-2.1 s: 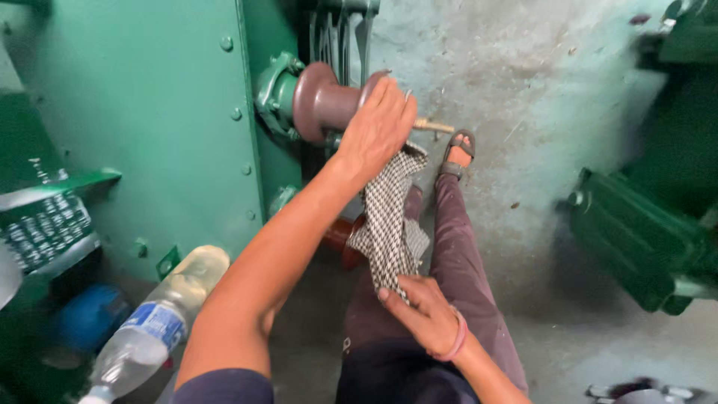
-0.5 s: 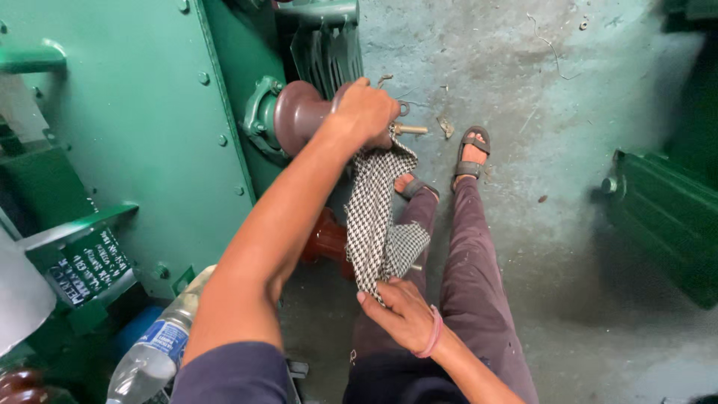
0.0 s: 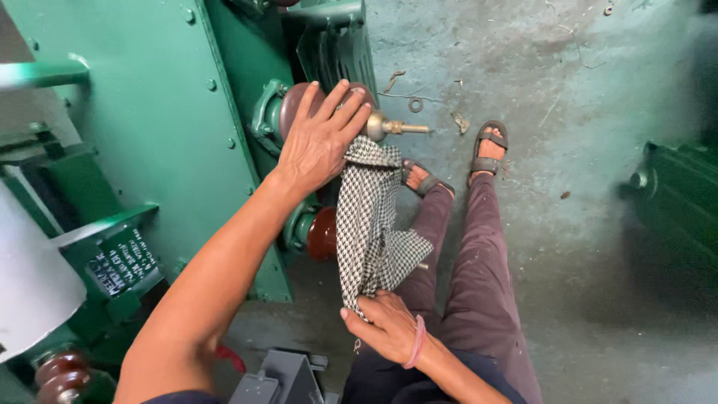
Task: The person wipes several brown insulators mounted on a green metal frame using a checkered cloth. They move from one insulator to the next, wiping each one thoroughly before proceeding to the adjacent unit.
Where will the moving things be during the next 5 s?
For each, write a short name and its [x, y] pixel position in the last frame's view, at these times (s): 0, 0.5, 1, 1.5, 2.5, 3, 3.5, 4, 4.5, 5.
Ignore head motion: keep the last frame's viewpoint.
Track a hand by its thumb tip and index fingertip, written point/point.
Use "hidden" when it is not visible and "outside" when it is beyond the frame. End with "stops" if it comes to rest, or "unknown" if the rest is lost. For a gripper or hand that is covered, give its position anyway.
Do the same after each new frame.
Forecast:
black and white checkered cloth: [368, 222] [367, 179] [385, 209] [441, 202] [376, 17] [287, 20] [238, 72] [243, 87] [204, 59] [236, 119]
left hand: [355, 124]/[375, 88] [356, 116]/[367, 92] [349, 123]/[355, 74] [379, 195]/[361, 198] [374, 104]/[363, 146] [315, 133]/[346, 161] [334, 146]/[352, 175] [325, 159]/[359, 171] [324, 136]/[351, 161] [336, 168]/[370, 193]
right hand: [346, 313]/[372, 318] [367, 285]/[373, 290] [397, 290]/[412, 301] [535, 290]/[537, 272] outside outside [193, 100]/[157, 81] [214, 105]/[186, 100] [75, 6]/outside [208, 148]/[186, 142]

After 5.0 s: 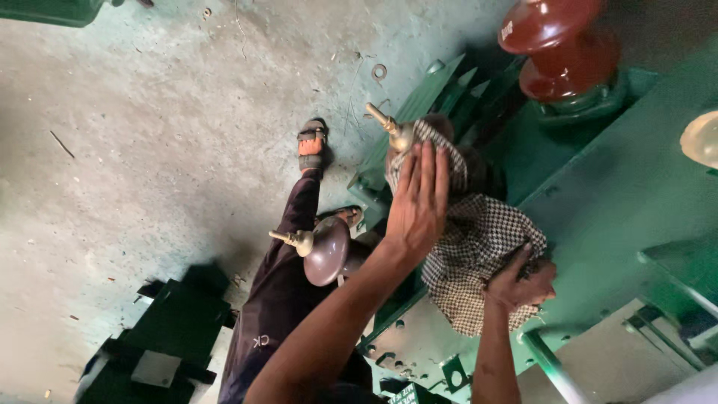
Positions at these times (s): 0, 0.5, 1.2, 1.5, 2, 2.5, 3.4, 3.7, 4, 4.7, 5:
black and white checkered cloth: [473, 245] [470, 223] [481, 233] [479, 237] [468, 247] [475, 237] [465, 244] [466, 245] [461, 246] [464, 236] [471, 243]
left hand: [450, 157]/[448, 111] [452, 133]/[441, 131] [460, 142]/[452, 114] [402, 181]/[382, 157] [394, 146]/[406, 134] [436, 179]/[448, 141] [450, 157]/[448, 126] [434, 175]/[438, 152] [433, 148]/[435, 129] [439, 130]/[437, 108] [401, 192]/[390, 161]
right hand: [523, 243]/[531, 258] [520, 247]/[525, 262] [523, 240]/[533, 261] [527, 241]/[538, 262] [531, 251]/[548, 264] [522, 249]/[534, 261] [509, 243]/[519, 260] [506, 242]/[519, 257] [504, 243]/[520, 253] [509, 241]/[520, 259] [517, 248]/[531, 261]

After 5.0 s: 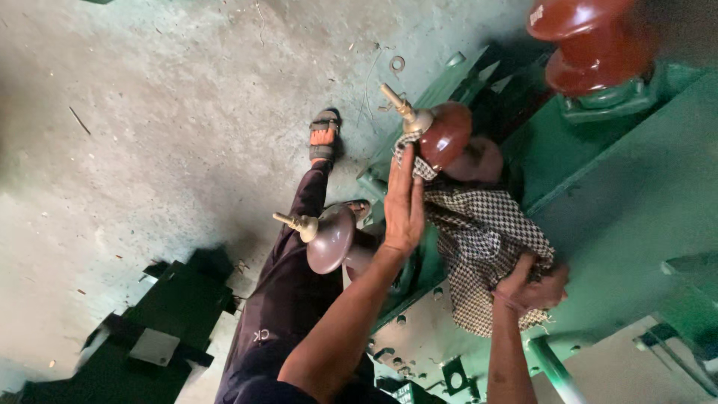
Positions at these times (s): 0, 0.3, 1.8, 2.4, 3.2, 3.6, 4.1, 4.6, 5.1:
black and white checkered cloth: [482, 241] [479, 254] [479, 245] [468, 223] [466, 223] [464, 224] [463, 220] [472, 219] [478, 252]
left hand: [412, 183]/[402, 151] [414, 100]/[435, 104] [463, 142]/[473, 100] [459, 125]/[448, 112] [403, 124]/[425, 81] [371, 131]/[380, 123] [418, 116]/[427, 102] [467, 91]/[470, 85] [463, 149]/[476, 107]
right hand: [531, 250]/[544, 265] [532, 260]/[543, 276] [512, 249]/[527, 257] [505, 246]/[514, 265] [506, 241]/[519, 250] [499, 243]/[516, 252] [512, 247]/[540, 254] [516, 242]/[524, 258] [518, 247]/[524, 257]

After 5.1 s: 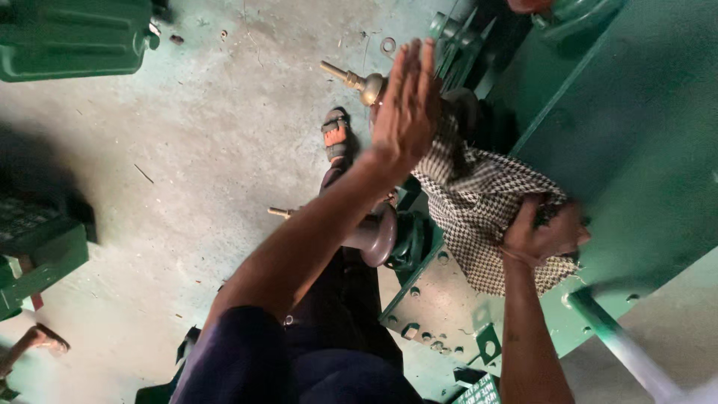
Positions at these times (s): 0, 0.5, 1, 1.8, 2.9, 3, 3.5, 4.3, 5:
black and white checkered cloth: [485, 208] [505, 210] [509, 197] [492, 198] [389, 213] [393, 222] [376, 243] [389, 188] [327, 147]
left hand: [434, 104]/[435, 57] [451, 181]/[436, 165] [428, 181]/[427, 171] [399, 115]/[402, 100] [418, 92]/[430, 99] [416, 89]/[428, 98] [414, 113]/[421, 89] [371, 106]/[394, 71] [383, 127]/[386, 102]
right hand: [535, 194]/[549, 204] [558, 189]/[587, 193] [587, 185]/[604, 192] [597, 197]/[614, 205] [395, 269]/[404, 265] [401, 280]/[408, 271] [403, 308]/[411, 313] [420, 250]/[425, 262] [230, 148]/[235, 189]

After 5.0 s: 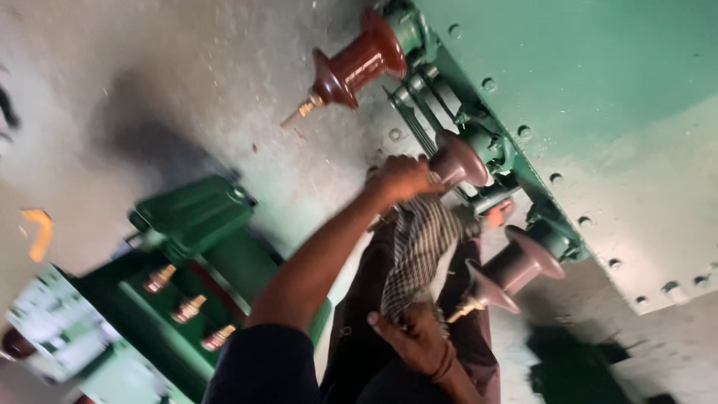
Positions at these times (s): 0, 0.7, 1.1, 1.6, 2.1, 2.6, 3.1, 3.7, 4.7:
black and white checkered cloth: [418, 249] [358, 193] [362, 188] [331, 153] [338, 144] [385, 219] [378, 202] [367, 173] [373, 184]
left hand: [433, 190]/[417, 177] [420, 155]/[444, 130] [467, 179]/[498, 179] [424, 172]/[434, 170] [400, 162]/[420, 180] [416, 199]/[437, 222] [403, 183]/[420, 208] [393, 163]/[389, 172] [414, 175]/[421, 194]
right hand: [376, 321]/[403, 336] [197, 233]/[209, 240] [203, 166]/[211, 183] [135, 134]/[149, 137] [205, 98]/[212, 121] [369, 222]/[364, 227] [379, 224]/[362, 218] [375, 218]/[357, 214] [379, 217]/[364, 212]

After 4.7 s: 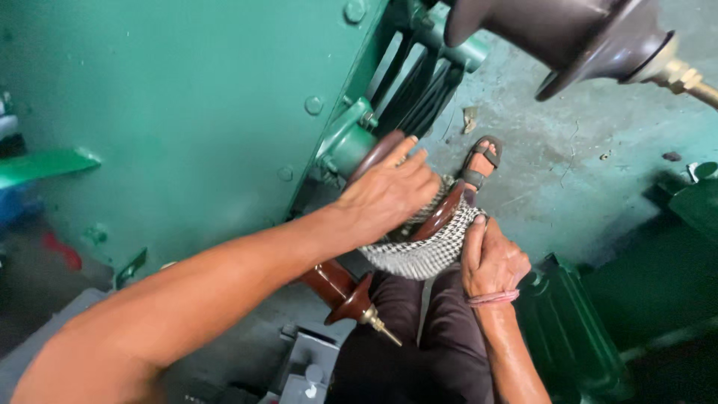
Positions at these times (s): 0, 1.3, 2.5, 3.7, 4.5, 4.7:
black and white checkered cloth: [426, 249] [445, 231] [472, 229] [440, 246] [441, 243] [449, 231]
left hand: [402, 204]/[428, 182] [405, 212]/[448, 173] [412, 226]/[418, 216] [403, 188]/[405, 165] [408, 198]/[411, 180] [392, 237]/[404, 213]
right hand: [477, 221]/[478, 234] [468, 218]/[470, 233] [496, 214]/[497, 234] [483, 218]/[483, 236] [481, 218]/[482, 235] [485, 214]/[484, 229]

